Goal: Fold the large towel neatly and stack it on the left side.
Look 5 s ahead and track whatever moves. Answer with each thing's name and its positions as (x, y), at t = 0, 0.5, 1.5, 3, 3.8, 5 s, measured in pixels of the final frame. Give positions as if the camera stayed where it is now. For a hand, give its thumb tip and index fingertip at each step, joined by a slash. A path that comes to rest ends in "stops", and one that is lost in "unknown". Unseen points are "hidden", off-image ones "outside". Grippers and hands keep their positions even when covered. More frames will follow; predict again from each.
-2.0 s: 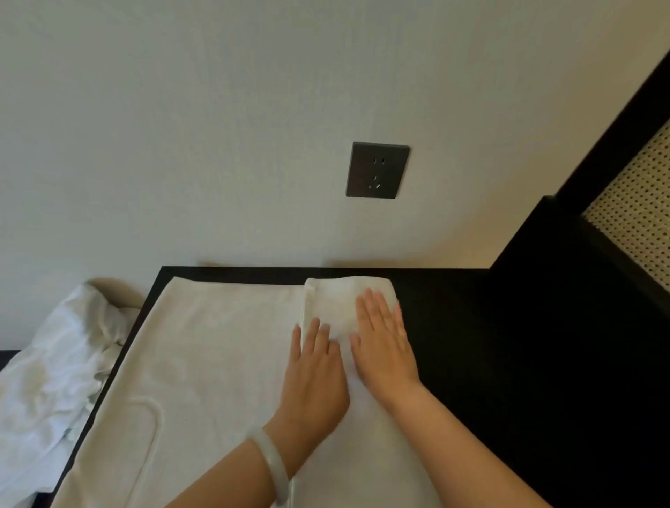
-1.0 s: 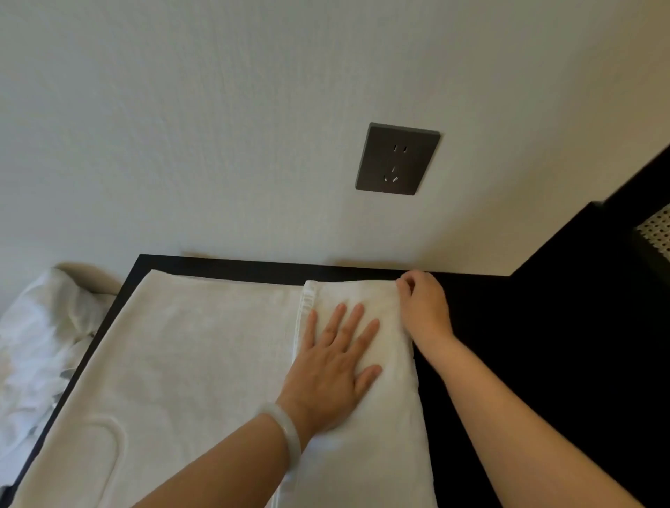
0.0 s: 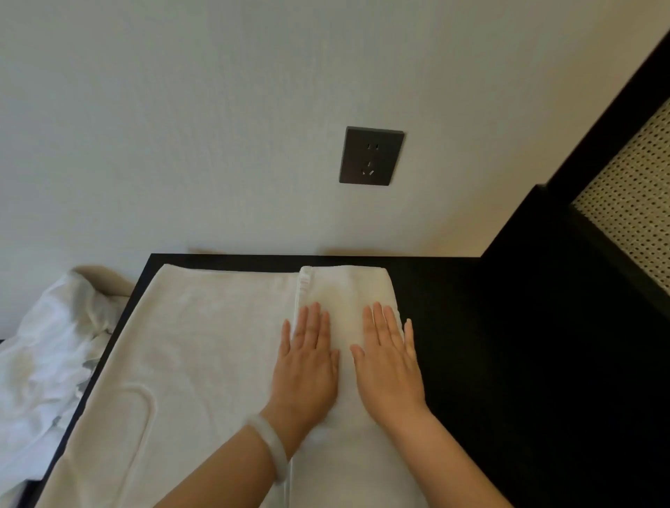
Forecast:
large white towel: (251, 382) (240, 396) (261, 399) (290, 417) (283, 415) (292, 395)
left hand: (334, 348)/(322, 318) (336, 393)/(332, 348) (126, 376)/(147, 369) (293, 392)/(297, 363) (158, 350)/(131, 349) (293, 367)/(296, 345)
right hand: (358, 343)/(372, 314) (370, 405)/(385, 362) (272, 371)/(303, 329) (320, 336)/(306, 323) (412, 322)/(423, 321) (297, 355)/(299, 318)

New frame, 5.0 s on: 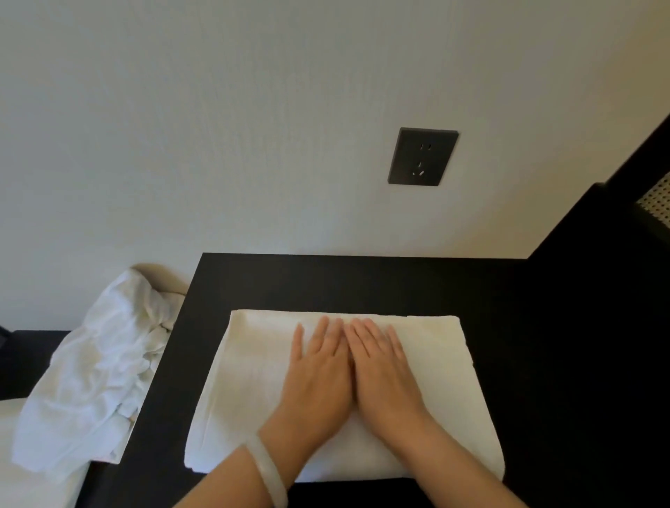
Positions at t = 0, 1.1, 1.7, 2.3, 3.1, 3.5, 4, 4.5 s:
left hand: (346, 365)/(345, 343) (415, 394)/(420, 349) (414, 389)/(412, 353) (413, 392)/(413, 351) (357, 366)/(349, 336) (302, 348)/(292, 314) (254, 365)/(231, 331) (213, 409)/(210, 429)
right hand: (351, 353)/(349, 318) (456, 366)/(472, 336) (501, 436)/(487, 458) (468, 449)/(484, 440) (392, 350)/(395, 322) (384, 327)/(403, 295) (282, 345)/(298, 318) (276, 335)/(273, 304)

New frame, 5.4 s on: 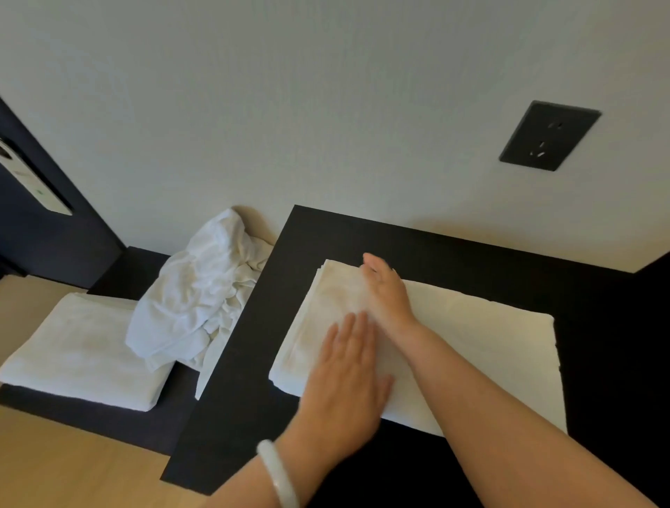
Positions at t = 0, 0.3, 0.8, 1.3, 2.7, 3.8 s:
large white towel: (424, 354) (423, 358) (421, 357) (417, 359) (416, 358) (47, 413)
left hand: (388, 367)/(367, 322) (405, 378)/(390, 336) (414, 365)/(406, 321) (420, 375)/(421, 335) (322, 296)/(295, 301) outside
right hand: (366, 269)/(366, 256) (421, 328)/(434, 297) (431, 358)/(449, 321) (432, 371)/(446, 336) (528, 365)/(540, 370) (158, 344)/(169, 343)

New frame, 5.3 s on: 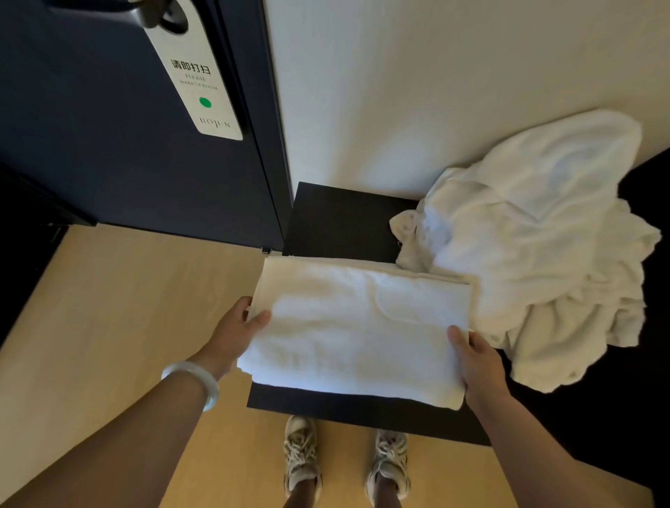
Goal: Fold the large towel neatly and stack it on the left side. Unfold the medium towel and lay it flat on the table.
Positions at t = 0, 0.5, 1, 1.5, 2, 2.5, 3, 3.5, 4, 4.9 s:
large white towel: (358, 330) (355, 328) (345, 302) stops
medium white towel: (529, 215) (529, 215) (529, 215) (529, 215) (534, 221) outside outside outside outside outside
left hand: (269, 311)/(267, 304) (353, 360)/(349, 305) (351, 343)/(348, 301) (533, 266)/(515, 205) (534, 271)/(484, 217) outside outside outside outside outside
right hand: (449, 327)/(448, 333) (384, 344)/(396, 302) (399, 337)/(411, 297) (618, 244)/(664, 197) (562, 210)/(570, 191) outside outside outside outside outside

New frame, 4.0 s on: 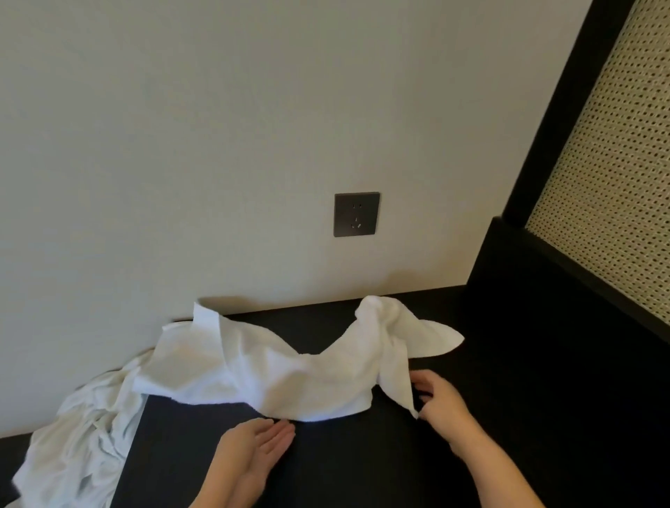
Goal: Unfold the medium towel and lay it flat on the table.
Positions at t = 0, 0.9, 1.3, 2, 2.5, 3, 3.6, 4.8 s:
medium white towel: (304, 375) (325, 357) (328, 363) (323, 397) (327, 380) (334, 382) (336, 382) (330, 237)
left hand: (275, 429)/(276, 427) (233, 358)/(221, 356) (324, 339)/(319, 324) (317, 350)/(308, 365) (297, 317)/(303, 326) (316, 322)/(331, 316) (333, 337)/(351, 312) (178, 149)/(176, 160)
right hand: (417, 413)/(403, 378) (503, 313)/(499, 312) (362, 322)/(360, 313) (343, 398)/(328, 385) (372, 315)/(366, 315) (347, 321)/(342, 326) (348, 332)/(332, 312) (451, 142)/(453, 155)

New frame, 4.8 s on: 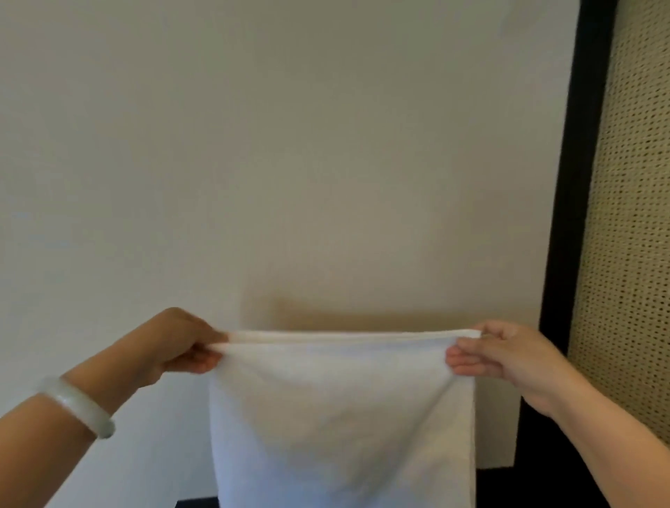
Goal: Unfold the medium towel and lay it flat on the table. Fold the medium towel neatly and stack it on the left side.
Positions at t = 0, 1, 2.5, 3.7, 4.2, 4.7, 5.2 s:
medium white towel: (345, 429) (330, 461) outside outside outside outside outside
left hand: (225, 339)/(221, 345) (203, 296)/(204, 294) outside outside outside outside outside
right hand: (449, 342)/(458, 343) (453, 322)/(454, 308) outside outside outside outside outside

